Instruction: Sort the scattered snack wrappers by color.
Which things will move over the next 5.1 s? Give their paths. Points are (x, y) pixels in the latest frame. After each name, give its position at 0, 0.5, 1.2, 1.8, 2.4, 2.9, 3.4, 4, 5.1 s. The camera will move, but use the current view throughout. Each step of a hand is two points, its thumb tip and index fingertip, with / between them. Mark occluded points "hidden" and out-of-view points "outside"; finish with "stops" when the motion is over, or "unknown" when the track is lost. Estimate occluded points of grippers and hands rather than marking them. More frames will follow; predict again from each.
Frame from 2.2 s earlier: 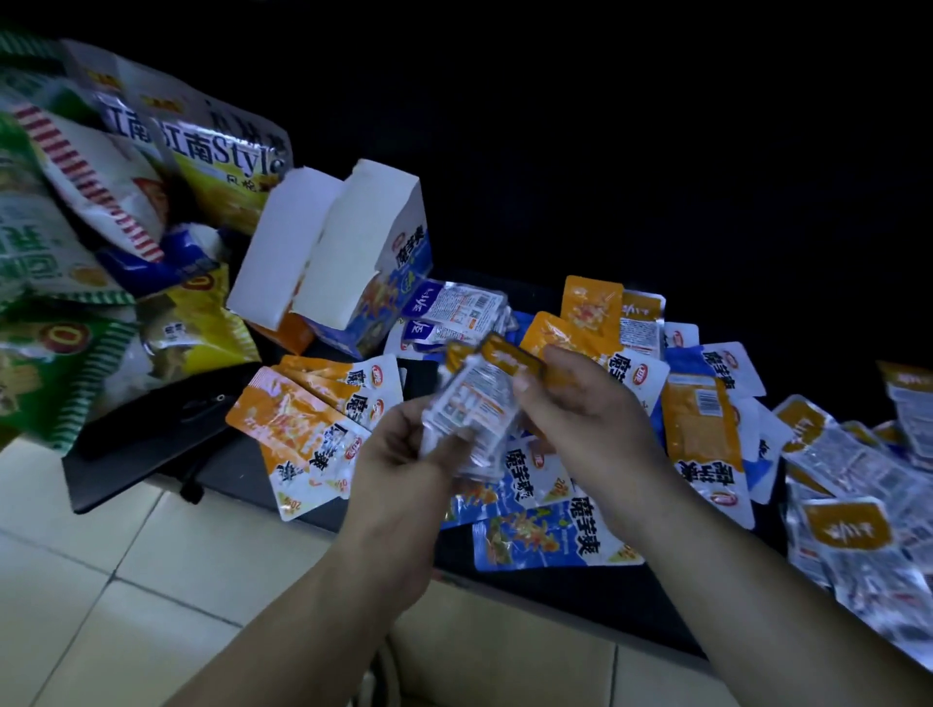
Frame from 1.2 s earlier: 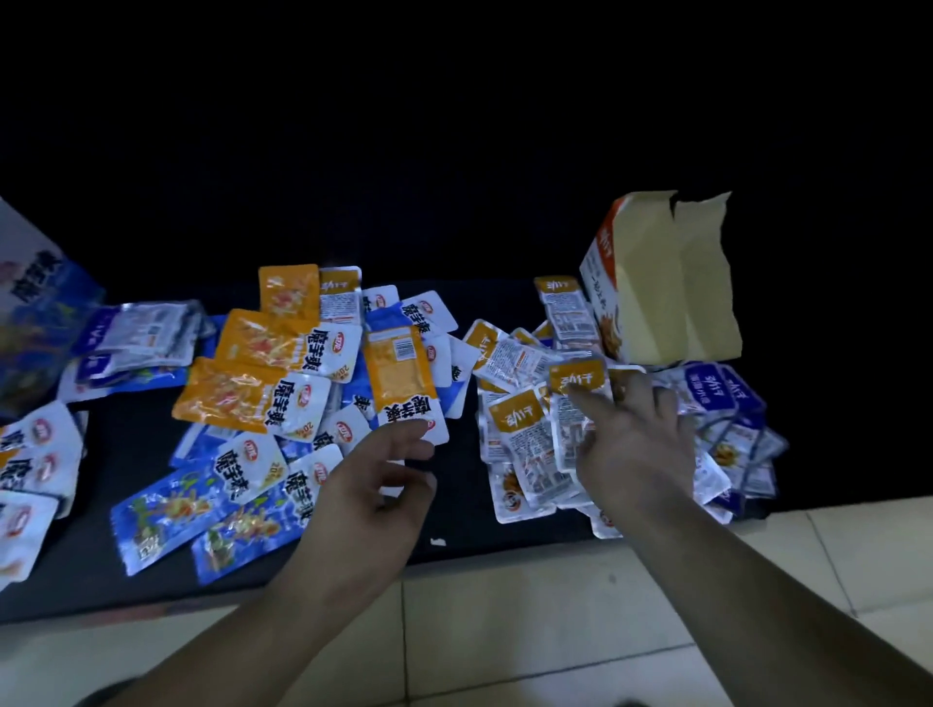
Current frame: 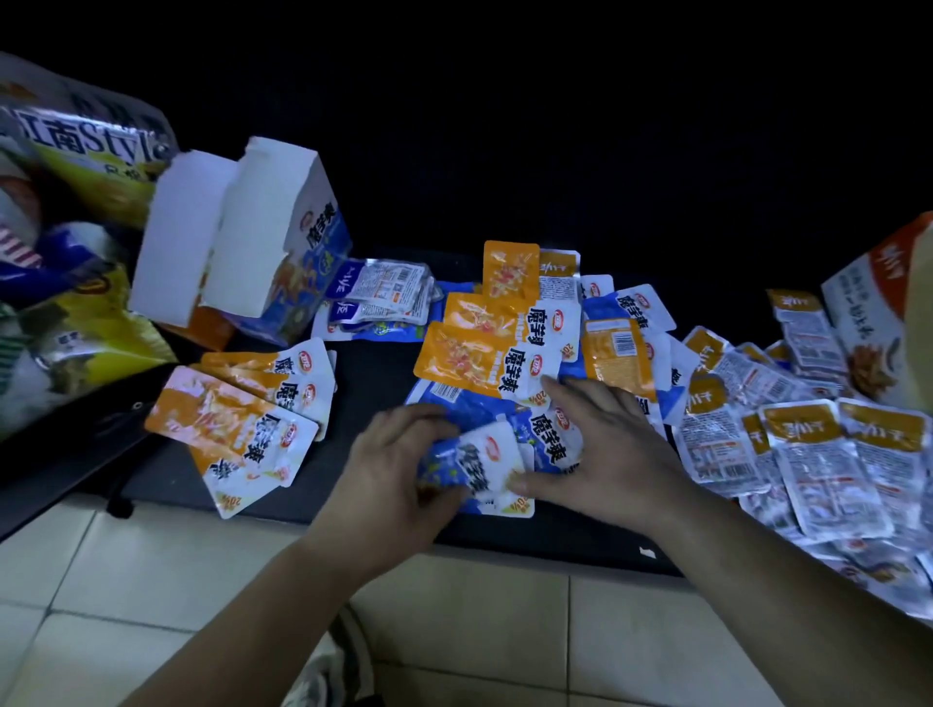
blue snack packet: (469, 459) (500, 475) (316, 391) (272, 389) (257, 449) (245, 497) stops
blue snack packet: (536, 437) (541, 426) (363, 352) (282, 358) (246, 420) stops
stack of purple and white packets: (382, 290) (382, 290) (382, 290) (382, 290) (419, 318) (395, 304) (387, 316) (405, 366) (396, 410)
blue snack packet: (372, 329) (372, 329) (372, 329) (372, 329) hidden hidden (459, 376) (484, 414) (325, 385)
left hand: (465, 494)/(456, 438) (496, 491)/(487, 431) (310, 416)/(295, 350) (287, 425)/(284, 411) (405, 349)/(415, 294) (373, 320)/(387, 276) (428, 349)/(412, 310) (405, 364)/(389, 344) (366, 411)/(342, 350)
right hand: (517, 476)/(542, 365) (542, 447)/(549, 367) (375, 374)/(400, 307) (401, 385)/(398, 351) (491, 394)/(488, 331) (503, 382)/(515, 320) (452, 338)/(452, 304) (444, 377)/(448, 353) (388, 401)/(375, 358)

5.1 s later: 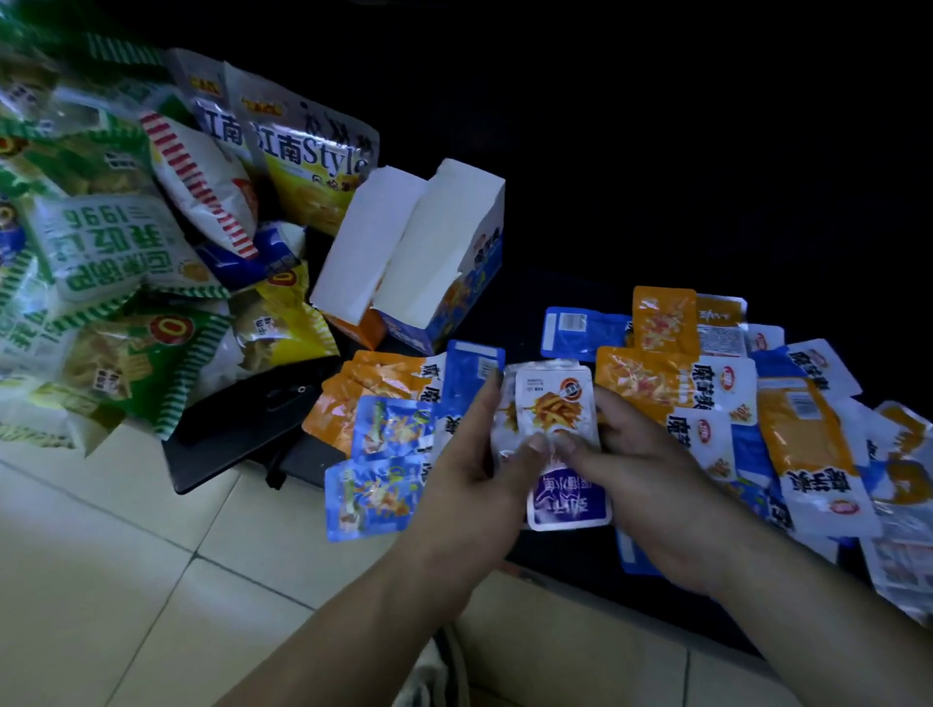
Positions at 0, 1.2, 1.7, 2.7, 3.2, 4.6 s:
stack of purple and white packets: (557, 442) outside outside stops
orange snack packet: (678, 433) (678, 433) (678, 433) hidden hidden (669, 525)
bunch of blue snack packets: (664, 526) (664, 526) (664, 526) (664, 526) (676, 510) (636, 569)
left hand: (534, 439)/(512, 373) outside (754, 583)/(766, 511) (597, 414)/(605, 385) (608, 442)/(624, 404) (646, 538)/(657, 446)
right hand: (556, 432)/(546, 386) outside (897, 562)/(890, 515) (700, 512)/(709, 446) (752, 479)/(733, 476) (671, 590)/(685, 517)

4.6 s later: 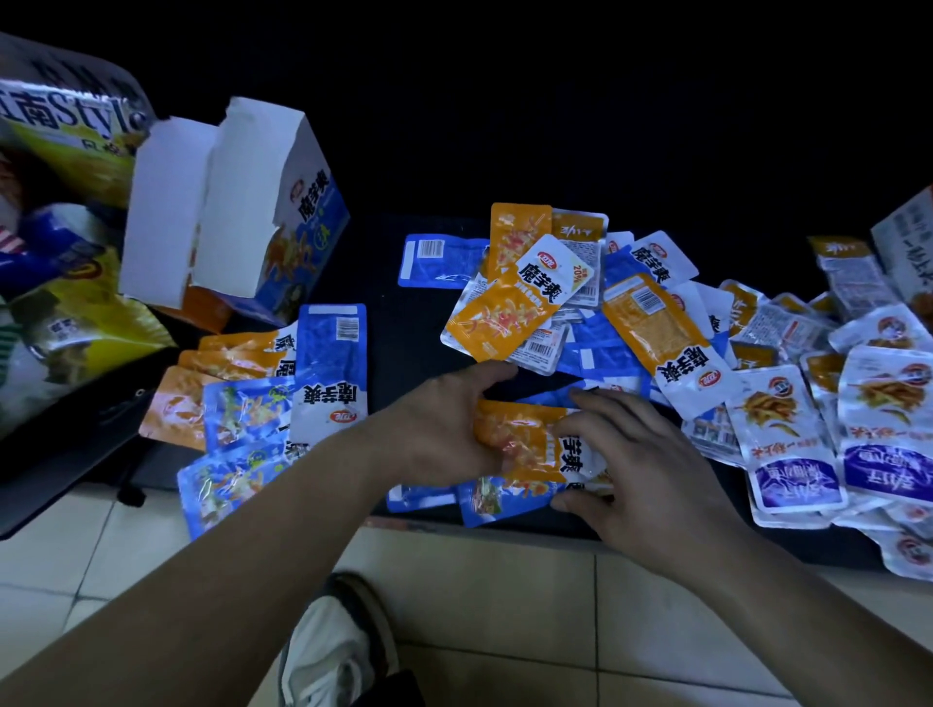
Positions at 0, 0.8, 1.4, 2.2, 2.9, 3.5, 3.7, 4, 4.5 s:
orange snack packet: (536, 443) (330, 391) (296, 376) stops
bunch of blue snack packets: (503, 493) (309, 440) (179, 414) (194, 415) stops
orange snack packet: (518, 297) (518, 297) (518, 297) (533, 347) (558, 369) (491, 363) (471, 357) (460, 326) (457, 296)
orange snack packet: (519, 233) (519, 233) (519, 233) (519, 233) (571, 298) (501, 280) (494, 277) (498, 268) (454, 186)
orange snack packet: (668, 343) (668, 343) (668, 343) (668, 343) (668, 343) (668, 343) (668, 343) (668, 343) (660, 311)
left hand: (518, 460)/(523, 370) (302, 401)/(330, 342) (312, 448)/(309, 388) (546, 396)/(524, 319) (553, 394)/(540, 330) (506, 347)/(489, 374) (482, 338)/(445, 366) (468, 335)/(432, 300) (488, 296)/(482, 301)
right hand: (549, 504)/(553, 432) (388, 441)/(383, 376) (399, 439)/(380, 372) (626, 399)/(652, 327) (590, 395)/(604, 326) (591, 371)/(614, 318) (558, 381)/(566, 331) (532, 428)/(536, 337) (654, 349)/(668, 302)

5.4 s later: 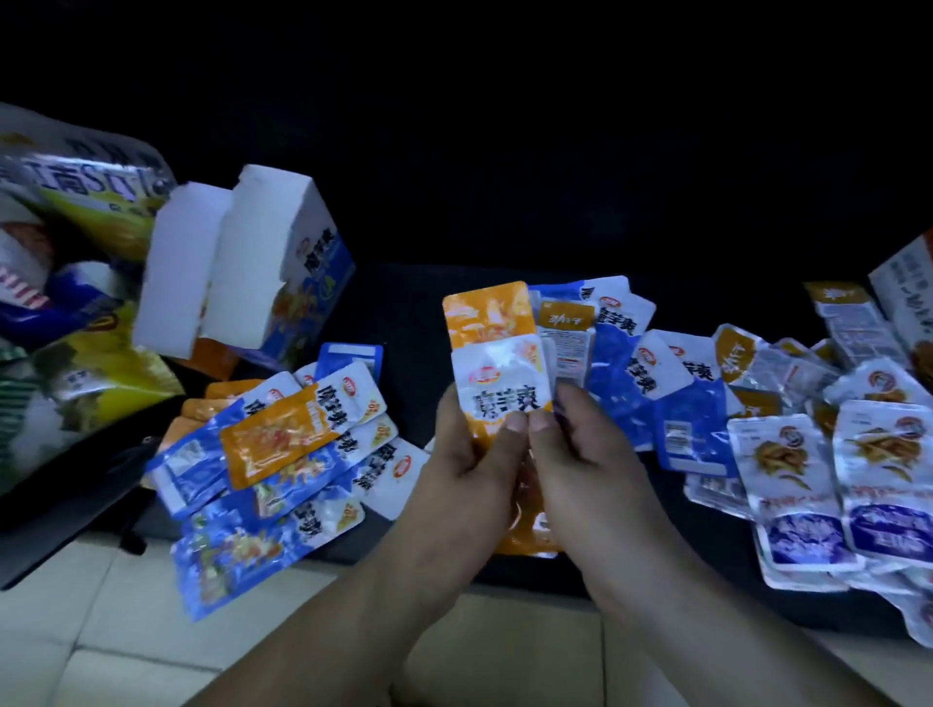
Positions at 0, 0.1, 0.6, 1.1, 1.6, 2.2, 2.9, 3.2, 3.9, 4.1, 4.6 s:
orange snack packet: (506, 423) (490, 428) (310, 402) (267, 415) stops
orange snack packet: (488, 316) (474, 317) (351, 347) stops
orange snack packet: (528, 532) (493, 535) (332, 424) (320, 432) stops
silver and gold packet: (566, 338) (566, 338) (566, 338) (566, 338) (561, 368) (546, 382) (562, 417) (563, 427) (524, 395) (435, 398) (508, 442)
silver and gold packet: (461, 439) (461, 439) (461, 439) (461, 439) (461, 439) (493, 448) (488, 425) (552, 422) (542, 405) (467, 416) (529, 459)
silver and gold packet: (553, 482) (553, 482) (553, 482) (553, 482) (553, 482) (553, 482) (553, 482) (553, 482) (553, 482) (569, 496) (598, 444)
left hand: (516, 413)/(510, 371) (472, 426)/(474, 366) (263, 420)/(261, 381) (534, 409)/(478, 361) (523, 414)/(506, 377) (514, 484)/(485, 444) (497, 408)/(505, 427) (536, 438)/(557, 387) (504, 401)/(516, 385) (449, 414)/(454, 405) (505, 461)/(507, 430)
right hand: (534, 407)/(515, 377) (490, 416)/(482, 366) (370, 447)/(366, 385) (596, 465)/(588, 399) (561, 425)/(559, 400) (531, 417)/(567, 355) (574, 432)/(578, 379) (570, 431)/(574, 381) (586, 428)/(591, 371) (552, 482)/(581, 413) (591, 419)/(584, 399)

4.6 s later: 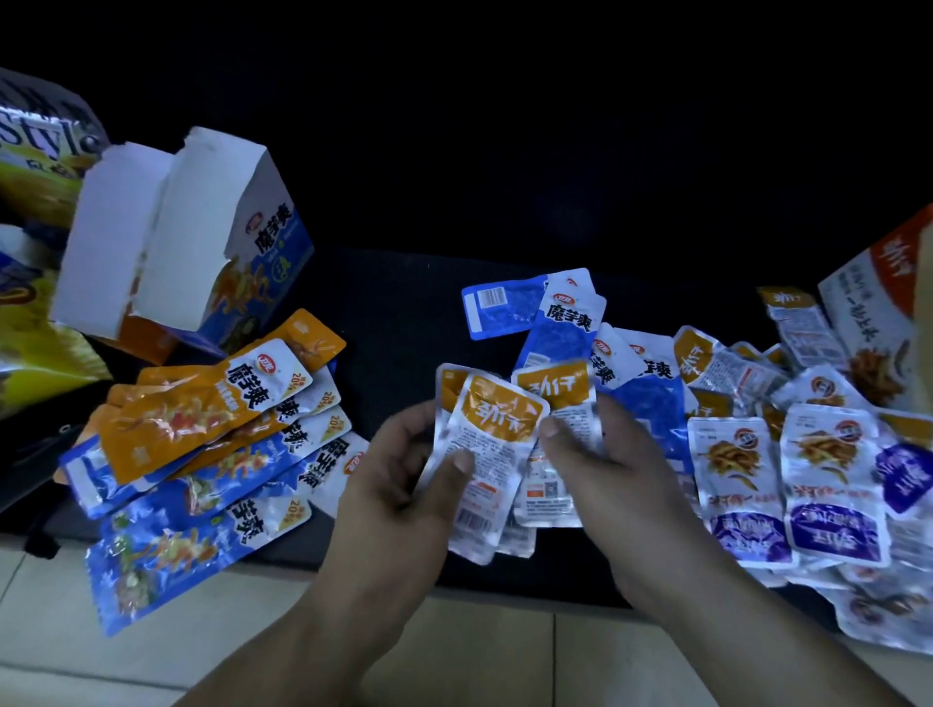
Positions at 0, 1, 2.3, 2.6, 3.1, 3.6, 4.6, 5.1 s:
silver and gold packet: (466, 437) (796, 453) (708, 402) (713, 396) (690, 404) stops
silver and gold packet: (485, 456) (845, 468) (801, 437) (812, 445) (763, 437) stops
silver and gold packet: (557, 442) (688, 414) (698, 448) (706, 444) (700, 453) (693, 463) stops
blue snack packet: (561, 329) (561, 329) (533, 336) (464, 337) (489, 344) (458, 386) (401, 377) (387, 398)
pair of blue snack packets: (641, 386) (641, 386) (614, 387) (550, 386) (552, 398) (528, 431) (462, 403) (416, 447)
left hand: (462, 458)/(465, 425) (691, 460)/(691, 413) (601, 435)/(602, 376) (537, 426)/(524, 379) (523, 424)/(489, 360) (468, 440)/(453, 377) (435, 411)/(417, 361) (394, 440)/(367, 363)
right hand: (552, 415)/(546, 395) (883, 478)/outside (688, 501)/(719, 439) (699, 508)/(708, 433) (604, 459)/(609, 408) (557, 472)/(555, 440) (514, 419)/(539, 375) (427, 444)/(417, 399)

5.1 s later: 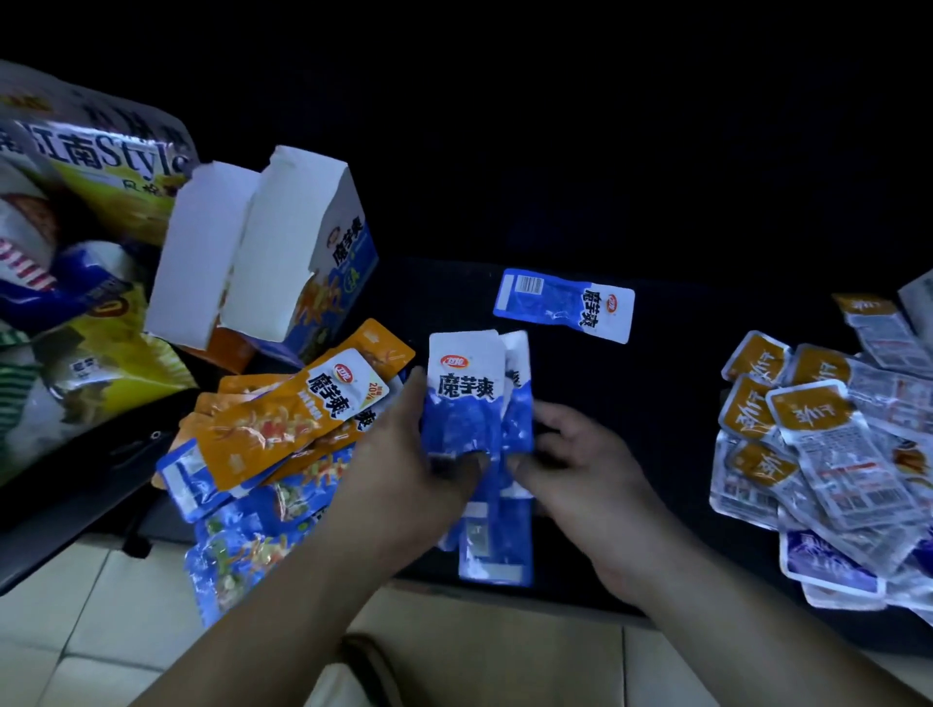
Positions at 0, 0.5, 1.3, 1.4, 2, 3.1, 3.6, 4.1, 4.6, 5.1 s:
orange snack packet: (292, 417) (292, 417) (382, 350) (393, 354) (473, 398) (421, 345) (466, 369) (418, 322) (383, 334) (383, 334)
orange snack packet: (379, 347) (379, 347) (379, 347) (379, 347) (539, 369) (495, 363) (505, 368) (428, 367) (406, 367) (406, 367)
pair of blue snack packets: (506, 459) (516, 507) (533, 448) (542, 449) (529, 535) stops
blue snack packet: (564, 305) (561, 299) (584, 427) (594, 429) (647, 431) hidden hidden hidden hidden hidden
left hand: (476, 451)/(446, 374) (508, 505)/(486, 425) (413, 416)/(392, 347) (424, 426)/(411, 363) (472, 457)/(460, 411) (432, 374)/(397, 383) (464, 405)/(461, 384) (380, 443)/(365, 409) (378, 447)/(372, 422) (411, 437)/(403, 397)
right hand: (509, 456)/(497, 410) (530, 349)/(537, 302) (422, 474)/(456, 373) (441, 479)/(479, 377) (499, 475)/(527, 392) (506, 370)/(499, 367) (494, 354)/(486, 323) (427, 323)/(433, 306) (428, 336)/(441, 314) (505, 454)/(527, 378)

